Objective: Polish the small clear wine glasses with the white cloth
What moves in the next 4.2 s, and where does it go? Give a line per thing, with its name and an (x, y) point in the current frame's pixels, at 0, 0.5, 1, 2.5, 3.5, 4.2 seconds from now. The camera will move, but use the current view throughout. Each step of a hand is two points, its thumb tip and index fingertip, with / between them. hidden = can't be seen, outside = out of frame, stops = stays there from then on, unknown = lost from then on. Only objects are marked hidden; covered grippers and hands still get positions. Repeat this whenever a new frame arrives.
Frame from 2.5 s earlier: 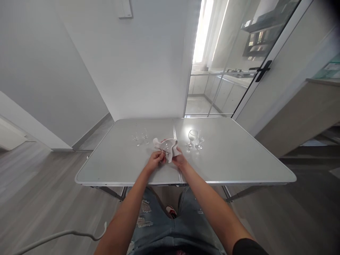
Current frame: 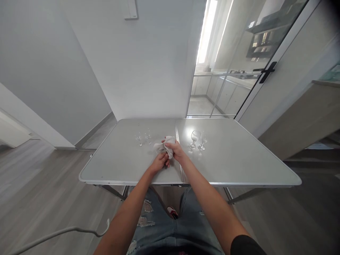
white cloth: (168, 145) (168, 147) (165, 141) (164, 151) (168, 150) (170, 148)
small clear wine glass: (167, 148) (169, 149) hidden (166, 142) (173, 142) (177, 141)
left hand: (169, 154)/(168, 159) (170, 156)/(167, 162) (171, 158)/(166, 164) (167, 154)/(170, 152) (164, 149)/(166, 149) (167, 151)/(169, 150)
right hand: (166, 144)/(166, 139) (170, 137)/(166, 144) (160, 150)/(163, 152) (168, 146)/(166, 147) (167, 150)/(168, 142) (173, 144)/(173, 142)

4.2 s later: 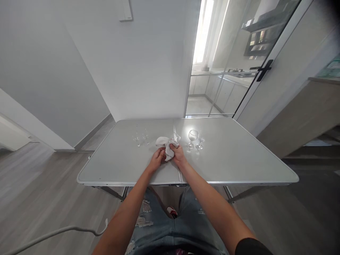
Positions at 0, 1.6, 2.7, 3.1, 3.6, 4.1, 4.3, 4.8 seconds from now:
white cloth: (167, 148) (164, 154) (166, 151) (162, 152) (165, 151) (167, 154) (167, 153) (163, 150)
small clear wine glass: (175, 141) (172, 141) (162, 136) (162, 137) (164, 136) (169, 139) (169, 139) (162, 135)
right hand: (170, 145)/(170, 142) (162, 151)/(163, 151) (163, 152)/(163, 150) (163, 155)/(159, 147) (166, 150)/(164, 146) (166, 154)/(162, 145) (166, 153)/(162, 145) (163, 151)/(160, 145)

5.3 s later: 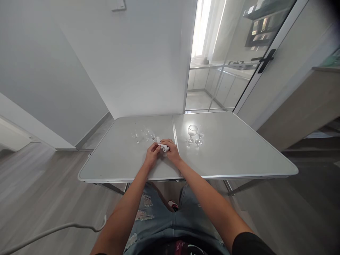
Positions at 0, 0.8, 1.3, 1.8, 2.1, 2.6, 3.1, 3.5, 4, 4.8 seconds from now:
white cloth: (163, 147) (161, 151) (161, 153) (160, 153) (160, 151) (159, 154) (159, 156) (163, 155) (165, 161) (214, 157)
small clear wine glass: (151, 137) (143, 148) (145, 149) (145, 149) (143, 148) (143, 148) (142, 141) (143, 139) (164, 140) (218, 136)
left hand: (161, 146)/(161, 147) (155, 145)/(153, 143) (156, 145)/(155, 144) (157, 146)/(155, 144) (154, 145)/(153, 143) (154, 145)/(153, 143) (150, 143)/(152, 144) (151, 143)/(156, 144) (162, 148)/(164, 148) (160, 145)/(162, 147)
right hand: (165, 147)/(160, 145) (159, 150)/(156, 147) (159, 153)/(157, 150) (159, 155)/(156, 149) (160, 155)/(156, 146) (160, 158)/(154, 148) (160, 158)/(156, 155) (164, 153)/(161, 147) (161, 148)/(160, 146) (213, 141)/(213, 141)

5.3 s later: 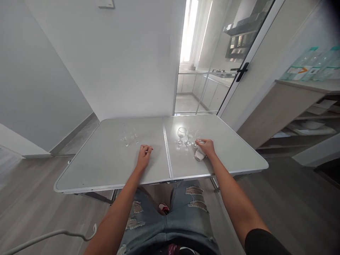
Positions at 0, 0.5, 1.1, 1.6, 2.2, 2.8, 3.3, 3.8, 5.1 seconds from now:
white cloth: (200, 153) (199, 151) (200, 152) (194, 157) (184, 166) (184, 162) (171, 144) (168, 138) (164, 152)
small clear wine glass: (135, 136) (135, 136) (135, 136) (135, 136) (135, 138) (140, 137) (156, 146) (157, 145) (161, 153)
left hand: (151, 148)/(153, 150) (151, 148)/(153, 151) (149, 148)/(151, 151) (139, 149)/(142, 151) (141, 143)/(135, 143) (143, 140)/(142, 139) (153, 150)/(151, 146) (152, 150)/(150, 146) (157, 156)/(158, 153)

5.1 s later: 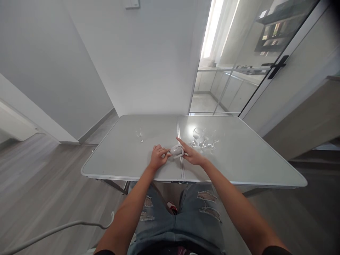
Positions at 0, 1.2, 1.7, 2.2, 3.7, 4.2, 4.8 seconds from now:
white cloth: (177, 151) (180, 149) (179, 150) (179, 150) hidden (180, 148) (183, 145)
right hand: (182, 157)/(178, 139) (186, 156)/(177, 149) (182, 152)/(180, 139) (181, 156)/(176, 144) unknown

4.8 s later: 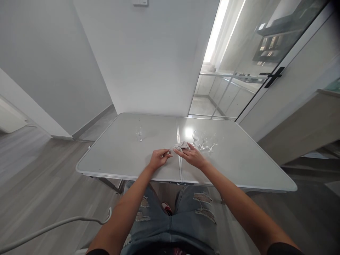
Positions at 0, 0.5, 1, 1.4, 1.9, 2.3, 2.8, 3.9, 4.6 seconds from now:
white cloth: (182, 147) (178, 142) (182, 140) (172, 147) (172, 148) (172, 147) (174, 147) (169, 150) (172, 148)
small clear wine glass: (176, 149) (173, 148) (170, 146) (169, 144) (171, 146) (175, 145) hidden (172, 145) hidden
left hand: (172, 155)/(170, 154) (169, 152)/(167, 155) (167, 150)/(164, 154) (167, 149)/(164, 154) (167, 149)/(163, 156) (166, 157)/(168, 155) (170, 154)/(166, 161) (168, 153)/(167, 156) (169, 155)/(164, 161)
right hand: (184, 153)/(174, 151) (179, 148)/(181, 139) (192, 138)/(189, 137) (181, 141)/(177, 140) (172, 149)/(174, 141) (172, 147)/(174, 143) (174, 150)/(174, 145) (168, 154)/(169, 147) (173, 155)/(172, 148)

